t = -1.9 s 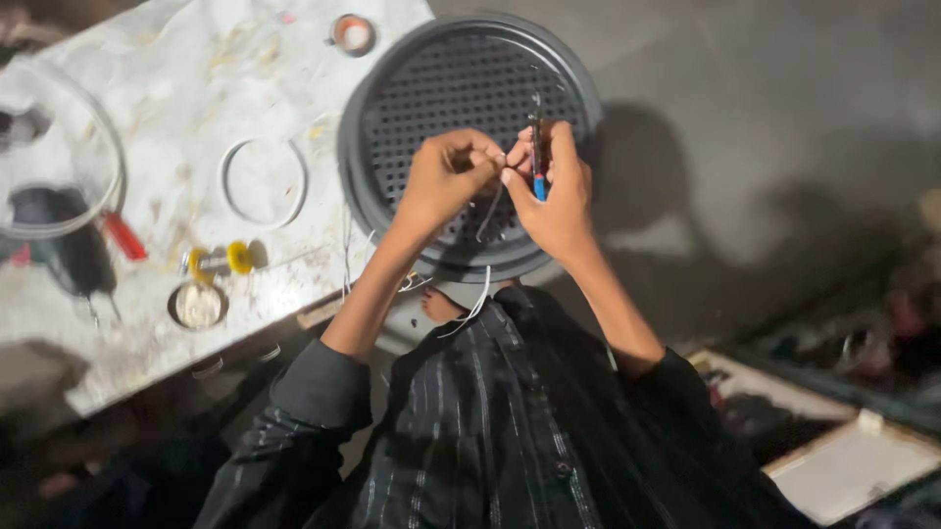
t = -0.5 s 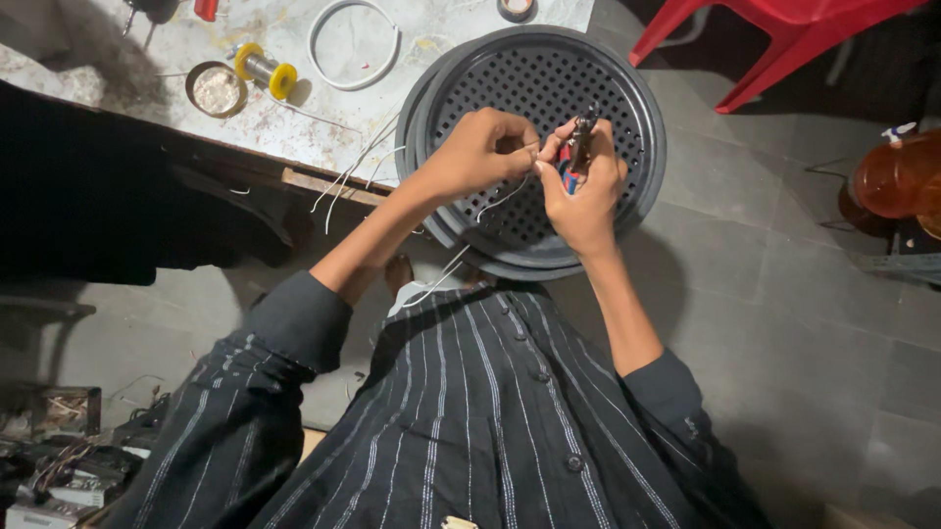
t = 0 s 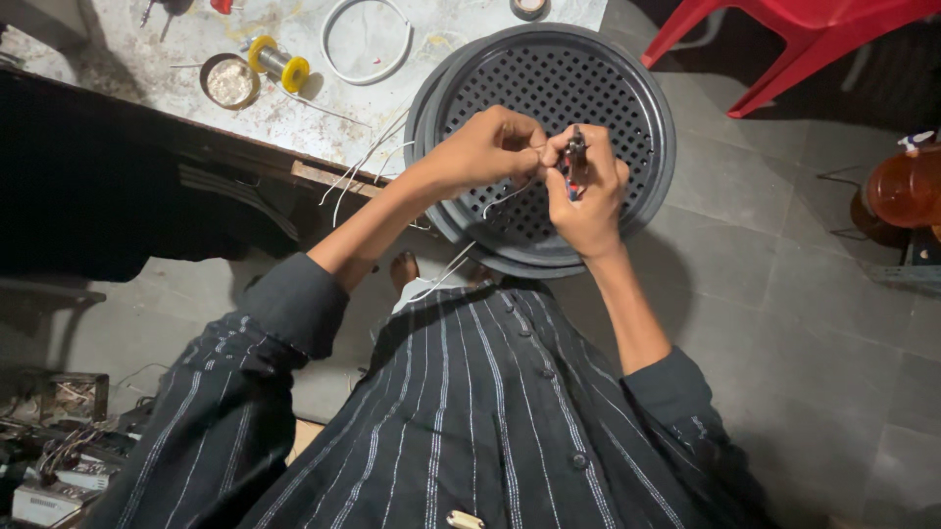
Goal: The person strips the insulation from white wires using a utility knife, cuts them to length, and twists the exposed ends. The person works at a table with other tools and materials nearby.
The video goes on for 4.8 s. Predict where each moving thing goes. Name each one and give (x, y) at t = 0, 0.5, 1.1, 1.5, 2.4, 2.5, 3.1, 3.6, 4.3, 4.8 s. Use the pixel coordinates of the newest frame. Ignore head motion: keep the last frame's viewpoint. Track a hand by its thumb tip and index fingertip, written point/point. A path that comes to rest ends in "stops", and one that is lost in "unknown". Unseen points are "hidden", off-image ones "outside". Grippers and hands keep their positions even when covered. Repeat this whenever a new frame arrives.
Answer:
wire stripper with red and blue handles: (573, 162) (562, 160) (578, 143) (569, 133) (545, 190) (544, 192) (566, 206) (585, 217) (580, 223) (578, 223)
thin white wire: (509, 194) (507, 190) (500, 184) (495, 181) (510, 164) (510, 164) (534, 172) (525, 174) (519, 181) (519, 181)
left hand: (540, 161)/(540, 168) (539, 151)/(533, 156) (529, 139)/(522, 152) (526, 145)/(530, 152) (530, 146)/(530, 152) (531, 147)/(531, 152) (534, 157)/(532, 162) (545, 185)/(547, 185) (540, 198)/(542, 199) (540, 202)/(542, 202)
right hand: (549, 162)/(566, 141) (549, 153)/(561, 131) (553, 148)/(565, 136) (545, 154)/(556, 137) (526, 204)/(537, 220) (528, 206)/(540, 223) (612, 218)/(604, 222) (572, 232)/(580, 190) (573, 240)/(579, 207) (576, 236)/(580, 214)

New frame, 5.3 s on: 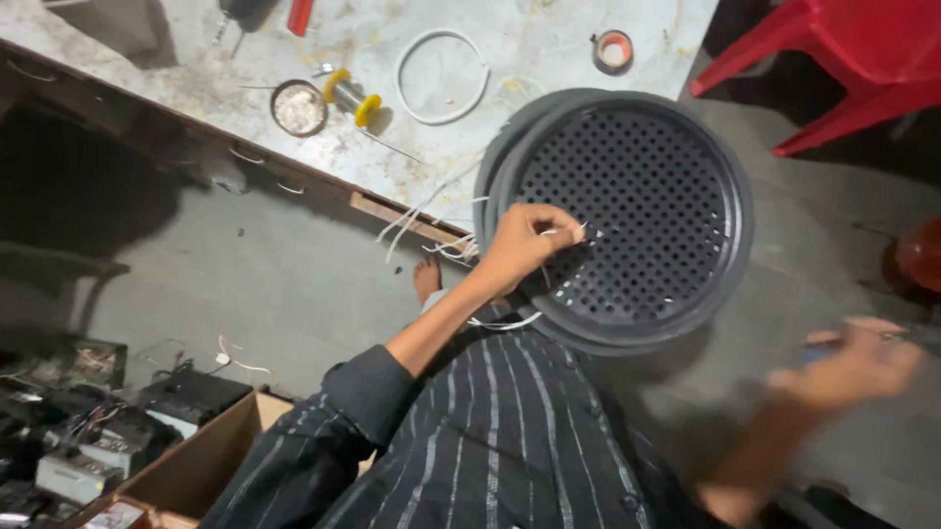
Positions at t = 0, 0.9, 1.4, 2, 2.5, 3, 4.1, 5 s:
wire stripper with red and blue handles: (845, 345) (753, 278) (650, 234) (577, 257) (575, 276) (578, 288) (593, 291) (602, 297)
thin white wire: (548, 242) (625, 213) stops
thin white wire: (378, 141) (407, 130) (495, 105) (466, 269) (528, 285) (539, 302) (555, 290) (561, 287)
left hand: (585, 231)/(582, 231) (424, 125)/(429, 137) (496, 77)/(499, 82) (490, 278)/(501, 270) (543, 250)/(544, 257) (547, 263)/(549, 264) (559, 281)/(553, 268) (564, 279)/(563, 276)
right hand: (835, 324)/(838, 307) (733, 272)/(748, 251) (619, 231)/(628, 219) (544, 250)/(556, 241) (544, 277)/(571, 257) (550, 283)/(568, 267) (563, 282)/(585, 261) (571, 284)/(596, 270)

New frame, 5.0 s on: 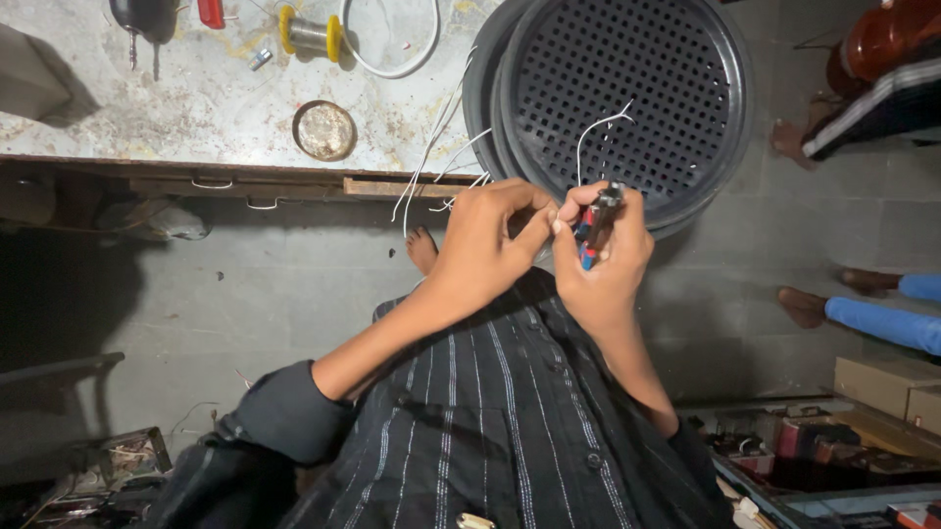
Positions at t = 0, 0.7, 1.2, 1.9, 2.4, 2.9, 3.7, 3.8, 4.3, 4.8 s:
wire stripper with red and blue handles: (595, 223) (602, 243) (596, 262) (648, 273) (664, 277) (759, 287) (710, 260) (706, 257) (682, 247) outside
thin white wire: (550, 228) (543, 260) (539, 265) (620, 221) (625, 224) (526, 226) (629, 223) (627, 221) (593, 218) (281, 256)
left hand: (550, 217)/(549, 213) (566, 217)/(557, 210) (560, 219)/(556, 224) (648, 227)/(648, 225) (666, 229)/(657, 229) (644, 212)/(646, 208) (659, 231)/(657, 220) (655, 228)/(650, 220) (634, 215)/(633, 211) (310, 218)/(311, 208)
right hand: (560, 218)/(582, 197) (575, 220)/(614, 202) (577, 242)/(609, 223) (623, 286)/(635, 281) (646, 284)/(648, 286) (733, 269)/(749, 261) (700, 271)/(713, 228) (697, 269)/(709, 230) (665, 253)/(672, 223) outside

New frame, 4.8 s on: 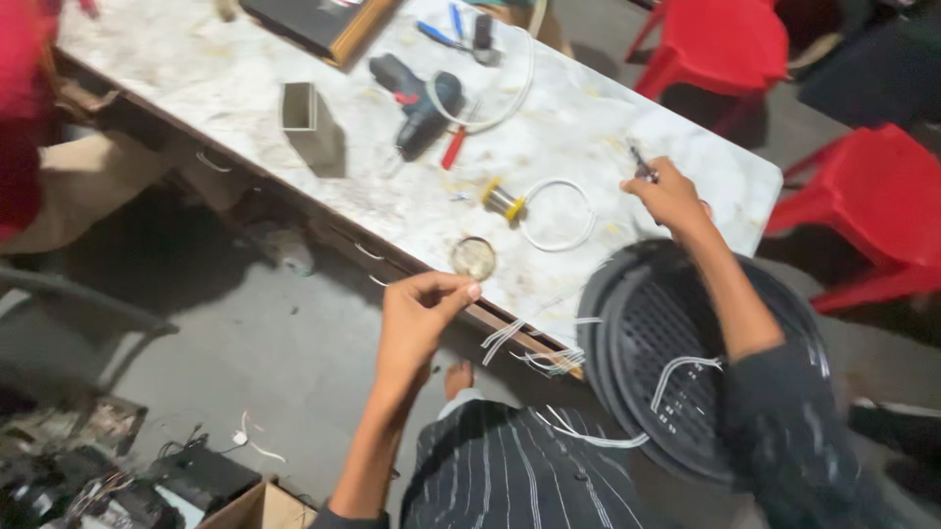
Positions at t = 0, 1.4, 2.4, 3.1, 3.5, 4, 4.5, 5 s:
thin white wire: hidden (609, 307) (627, 330) (638, 333) (634, 333) (639, 334) (640, 333) (661, 333)
thin white wire: (441, 301) (572, 336) (594, 353) (592, 355) (594, 355) (597, 358) (591, 358) (585, 367)
left hand: (477, 286)/(477, 281) (609, 280)/(608, 284) (639, 303)/(640, 307) (645, 311)/(647, 315) (651, 316)/(653, 319) (654, 320)/(654, 326) (655, 326)/(655, 328) (646, 339)/(647, 330)
right hand: (626, 182)/(646, 173) (634, 309)/(635, 307) (650, 311)/(648, 314) (658, 326)/(663, 324) (661, 325)/(665, 324) (673, 327)/(679, 319) (674, 333)/(679, 323) (659, 346)/(670, 348)

